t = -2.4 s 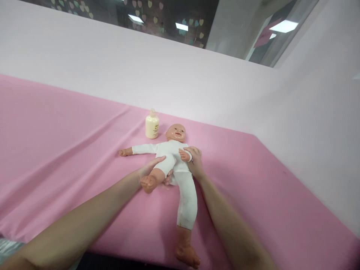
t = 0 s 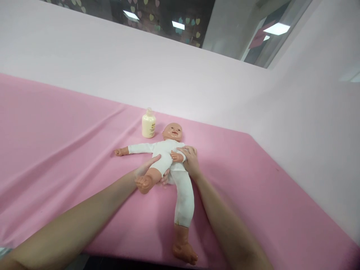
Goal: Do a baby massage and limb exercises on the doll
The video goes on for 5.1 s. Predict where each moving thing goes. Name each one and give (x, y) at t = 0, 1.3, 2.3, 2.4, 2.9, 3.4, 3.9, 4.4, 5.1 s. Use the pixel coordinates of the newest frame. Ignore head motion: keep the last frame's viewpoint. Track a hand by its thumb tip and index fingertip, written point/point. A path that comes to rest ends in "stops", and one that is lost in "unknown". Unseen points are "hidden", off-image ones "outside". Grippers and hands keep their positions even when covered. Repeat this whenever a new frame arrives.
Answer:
left hand: (161, 152)/(162, 173) (160, 153)/(161, 175) (159, 154)/(162, 177) (159, 155)/(163, 177) (147, 199)/(165, 207) (142, 194)/(161, 203) (161, 157)/(164, 171) (145, 207)/(167, 206) (152, 157)/(159, 168)
right hand: (186, 158)/(176, 149) (185, 156)/(176, 149) (185, 156)/(178, 149) (185, 156)/(179, 148) (192, 148)/(194, 142) (192, 149)/(197, 143) (185, 155)/(177, 150) (193, 150)/(193, 144) (188, 152)/(184, 147)

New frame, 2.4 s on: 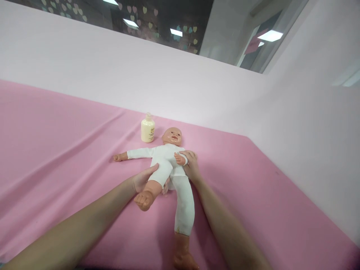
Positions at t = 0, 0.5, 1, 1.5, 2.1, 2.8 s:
left hand: (158, 160)/(163, 183) (146, 207)/(165, 215) (141, 202)/(160, 211) (160, 162)/(163, 177) (144, 215)/(167, 213) (151, 162)/(158, 174)
right hand: (184, 160)/(178, 153) (191, 152)/(194, 145) (192, 153)/(197, 146) (184, 160)/(176, 154) (192, 154)/(192, 148) (187, 156)/(184, 151)

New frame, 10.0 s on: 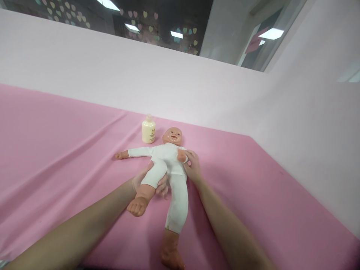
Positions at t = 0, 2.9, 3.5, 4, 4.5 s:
left hand: (153, 158)/(156, 183) (158, 195)/(162, 193) (152, 187)/(147, 195) (162, 159)/(165, 160) (204, 155)/(198, 142)
right hand: (184, 160)/(180, 152) (200, 152)/(216, 150) (196, 153)/(211, 147) (201, 149)/(200, 144) (188, 153)/(188, 148)

